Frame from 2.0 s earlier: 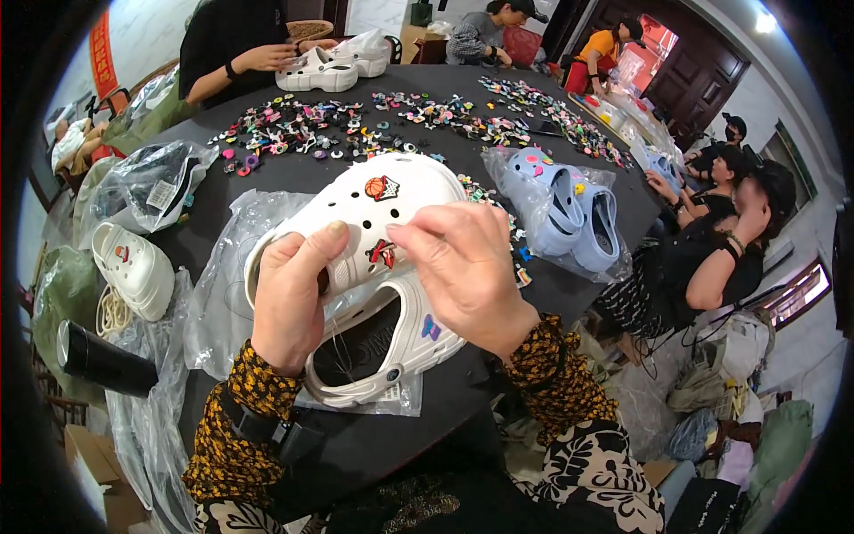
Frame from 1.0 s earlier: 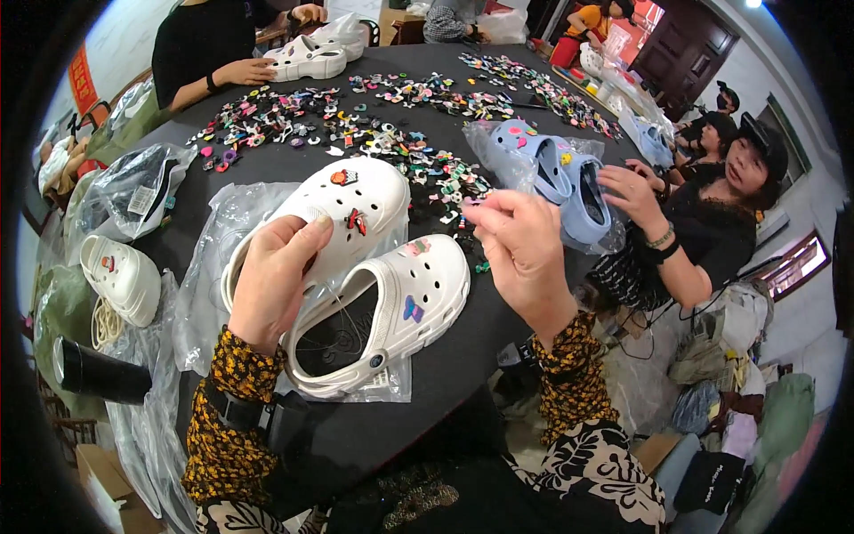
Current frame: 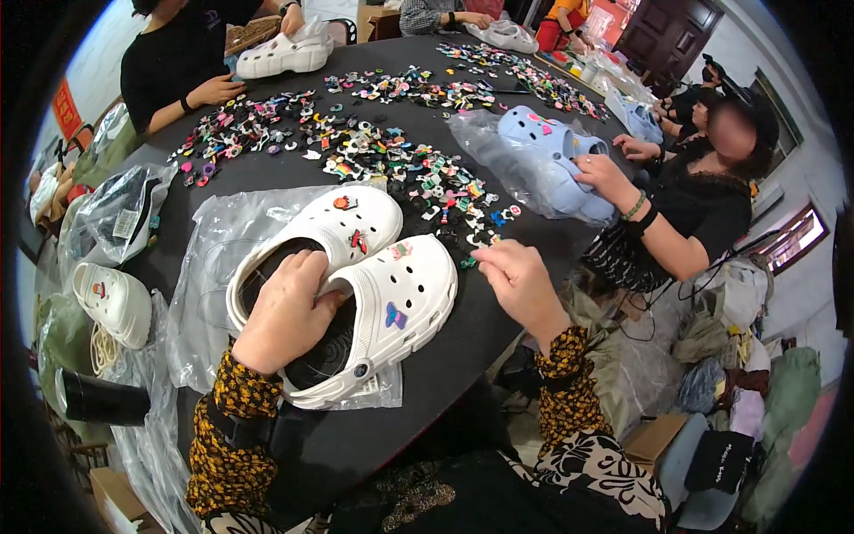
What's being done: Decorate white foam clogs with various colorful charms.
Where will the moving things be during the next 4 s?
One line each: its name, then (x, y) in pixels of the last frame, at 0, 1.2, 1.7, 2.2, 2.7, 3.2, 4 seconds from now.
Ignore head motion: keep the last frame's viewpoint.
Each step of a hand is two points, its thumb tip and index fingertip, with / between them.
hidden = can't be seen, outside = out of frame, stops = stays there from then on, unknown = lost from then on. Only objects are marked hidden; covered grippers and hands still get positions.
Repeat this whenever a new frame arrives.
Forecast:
white clog with basketball and red charms: (323, 240) (333, 235) (338, 243) stops
white clog with blue-purple and pink charms: (376, 315) (386, 317) stops
left hand: (333, 297)/(324, 278) (334, 294)/(336, 278) (342, 302)/(338, 286) (344, 307)/(348, 284) (339, 318)/(342, 283) (332, 314)/(335, 284) (331, 317)/(332, 284)
right hand: (483, 267)/(477, 257) (481, 295)/(476, 282) (481, 293)/(476, 279) (494, 275)/(496, 265) (495, 272)/(494, 264) (522, 215)/(517, 212) (506, 191)/(498, 188)

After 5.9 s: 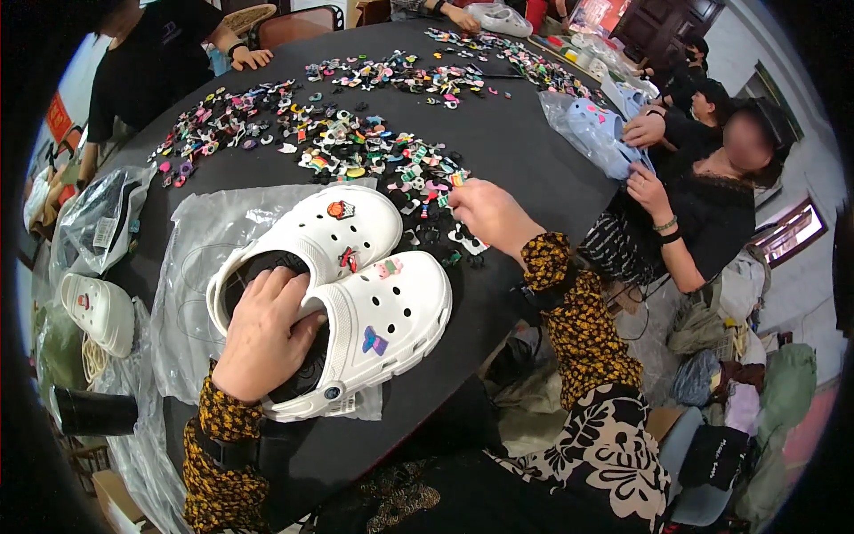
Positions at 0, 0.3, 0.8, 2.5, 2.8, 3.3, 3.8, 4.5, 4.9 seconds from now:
white clog with basketball and red charms: (311, 244) (312, 245) (313, 244) (309, 245) (310, 245) (305, 242) (299, 234) stops
white clog with blue-purple and pink charms: (366, 332) (366, 333) (367, 333) (366, 332) (365, 334) (361, 328) (357, 315) stops
small cream figure charm: hidden hidden hidden (434, 197) (410, 220) (400, 218) (459, 254) (472, 283) (464, 282)
left hand: (312, 320)/(307, 287) (314, 320)/(309, 287) (315, 320)/(309, 286) (316, 319)/(309, 287) (318, 319)/(312, 285) (312, 308)/(300, 269) (296, 300)/(287, 278) (256, 317)/(249, 272) (240, 261)/(243, 235)
right hand: (463, 204)/(462, 195) (468, 205)/(469, 201) (468, 211)/(469, 203) (437, 203)/(439, 205) (413, 214)/(416, 214) (408, 205)/(401, 199) (463, 245)/(457, 234) (475, 276)/(470, 269) (471, 273)/(464, 266)

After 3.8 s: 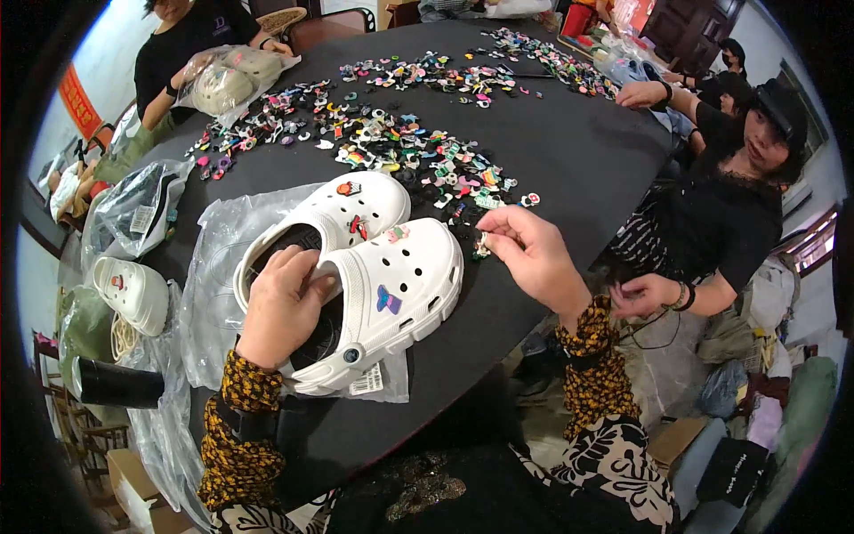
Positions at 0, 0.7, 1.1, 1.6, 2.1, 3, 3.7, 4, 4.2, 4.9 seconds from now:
white clog with basketball and red charms: (328, 224) (329, 221) (329, 220) (321, 221) (331, 213) (326, 239) (292, 238) stops
white clog with blue-purple and pink charms: (380, 300) (375, 304) (375, 304) (375, 304) (375, 304) (384, 316) (361, 295) stops
small cream figure charm: (482, 246) (499, 275) (491, 275) (492, 276) (491, 272) (491, 265) stops
left hand: (324, 286)/(316, 265) (284, 299)/(279, 257) (271, 247)/(274, 223) (322, 264)/(315, 254) (317, 269)/(323, 246) (321, 312)/(319, 296) (293, 295)/(284, 291) (297, 297)/(287, 292) (296, 297)/(287, 292) (291, 303)/(286, 290)
right hand: (486, 237)/(480, 226) (499, 268)/(494, 262) (496, 266)/(490, 260) (495, 269)/(489, 262) (494, 269)/(490, 254) (491, 273)/(492, 259) (464, 204)/(459, 200) (444, 209)/(437, 195) (463, 188)/(459, 181) (473, 215)/(464, 204)

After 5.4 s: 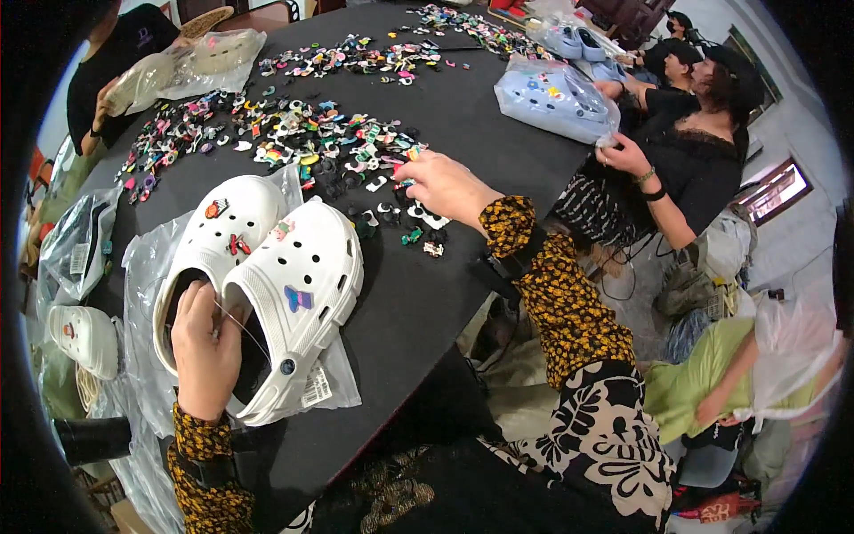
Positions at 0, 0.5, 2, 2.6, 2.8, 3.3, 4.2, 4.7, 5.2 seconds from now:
white clog with basketball and red charms: (218, 248) (213, 250) (232, 252) (265, 253) (263, 252) (260, 245) (216, 175) (61, 134) (160, 290)
white clog with blue-purple and pink charms: (291, 303) (286, 305) (314, 311) (328, 331) (328, 330) (314, 327) (270, 269) (127, 172) (236, 309)
small blue and white charm: hidden (406, 192) (366, 210) (423, 230) (444, 237) (425, 255) hidden hidden hidden
left hand: (221, 320)/(211, 311) (222, 318)/(210, 310) (245, 319)/(241, 313) (261, 332)/(268, 307) (263, 355)/(255, 292) (223, 339)/(217, 275) (180, 305)/(175, 284) (41, 215)/(64, 205) (193, 336)/(180, 347)
right hand: (412, 188)/(406, 183) (417, 199)/(417, 194) (368, 222)/(350, 213) (431, 232)/(419, 214) (446, 244)/(434, 229) (429, 260)/(426, 245) (443, 246)/(437, 234) (430, 261)/(421, 251) (349, 332)/(321, 320)

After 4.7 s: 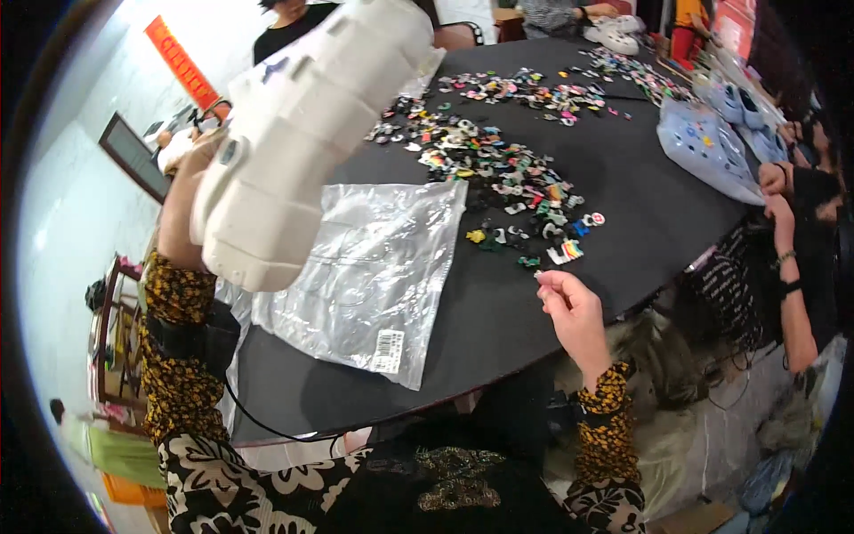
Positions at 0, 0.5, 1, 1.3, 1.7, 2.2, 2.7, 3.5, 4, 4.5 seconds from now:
white clog with basketball and red charms: (254, 100) (313, 231) (327, 248) (327, 248) (325, 246) (351, 227) (556, 234) (617, 156) stops
white clog with blue-purple and pink charms: (307, 140) (369, 268) (373, 268) (373, 268) (376, 266) (428, 235) (642, 243) (676, 193) stops
clear plastic bag with barcode label: (360, 278) (360, 278) (360, 278) (357, 314) (354, 317) (374, 321) (574, 328) (624, 212) stops
left hand: (228, 143)/(249, 144) (324, 272)/(310, 276) (285, 244)/(274, 248) (292, 248)/(277, 253) (278, 237)/(272, 243) (292, 215)/(282, 225) (526, 203)/(517, 210) (604, 284)/(617, 272) (575, 335)/(602, 323) (548, 335)/(576, 323)
right hand: (543, 291)/(539, 280) (451, 324)/(431, 304) (427, 309)/(420, 301) (417, 300)/(415, 290) (421, 301)/(416, 283) (487, 242)/(478, 238) (684, 233)/(682, 228) (725, 308)/(721, 298) (605, 404)/(605, 399) (534, 412)/(528, 412)

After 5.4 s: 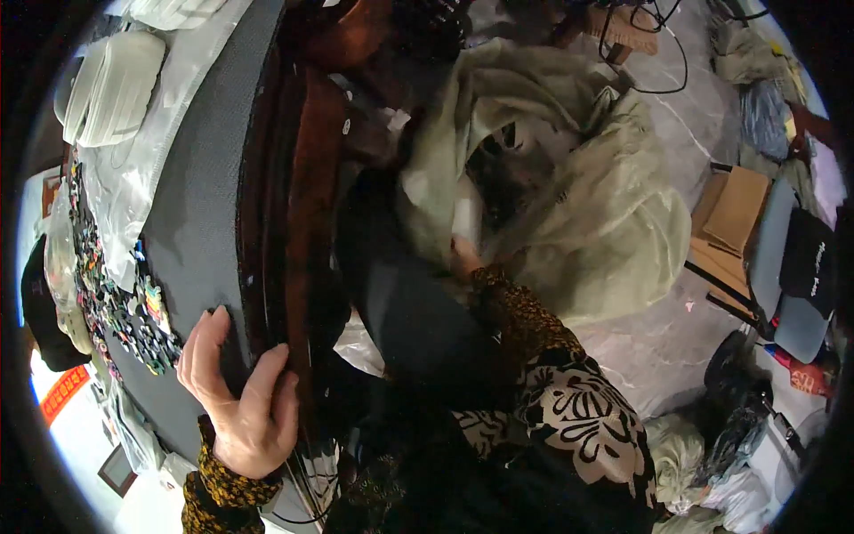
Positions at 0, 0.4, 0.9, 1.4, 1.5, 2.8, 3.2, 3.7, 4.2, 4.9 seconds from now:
pair of white clogs in frosted bag: (466, 218) (474, 217) (480, 219) (577, 142) (589, 139) (717, 382) (131, 448) (135, 443) (183, 470) (187, 502)
left hand: (270, 379)/(272, 348) (270, 380)/(271, 349) (278, 374)/(279, 345) (276, 366)/(270, 342) (286, 364)/(279, 340) (295, 523)/(245, 495) (194, 529)/(132, 485) (176, 533)/(133, 497) (172, 531)/(146, 501) outside
right hand: (447, 241)/(457, 239) (439, 252)/(444, 255) (486, 227)/(485, 232) (590, 199)/(592, 193) (606, 200)/(608, 191) unknown

